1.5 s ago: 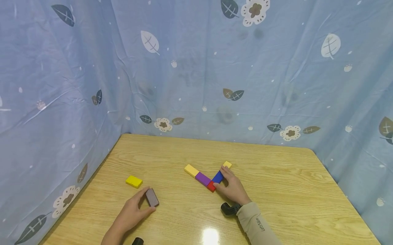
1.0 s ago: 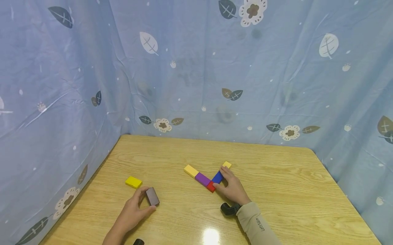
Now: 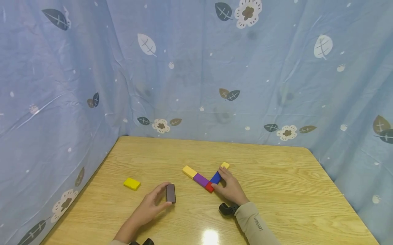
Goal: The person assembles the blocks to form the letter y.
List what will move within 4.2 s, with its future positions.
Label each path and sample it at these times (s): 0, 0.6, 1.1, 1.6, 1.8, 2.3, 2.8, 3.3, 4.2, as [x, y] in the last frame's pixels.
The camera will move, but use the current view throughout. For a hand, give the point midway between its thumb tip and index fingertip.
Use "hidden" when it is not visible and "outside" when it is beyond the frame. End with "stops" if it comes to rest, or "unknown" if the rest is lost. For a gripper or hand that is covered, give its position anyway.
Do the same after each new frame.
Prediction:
dark brown block: [171, 193] [194, 199] [202, 200] [203, 200] [204, 198] stops
left hand: [170, 193] [195, 197] [204, 198] [204, 197] [204, 196] [202, 194] [203, 195] [201, 196] [140, 178]

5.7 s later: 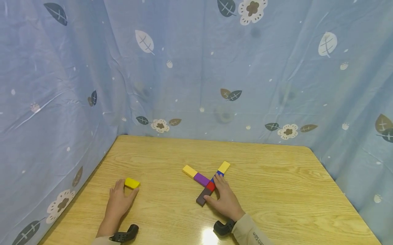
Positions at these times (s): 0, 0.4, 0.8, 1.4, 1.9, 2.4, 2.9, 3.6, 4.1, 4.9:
yellow block: [132, 183] [132, 184] [134, 182] [146, 183] [162, 191] [179, 201] [189, 208] [192, 212] stops
left hand: [130, 185] [130, 186] [131, 184] [145, 184] [161, 192] [179, 200] [189, 206] [193, 210] stops

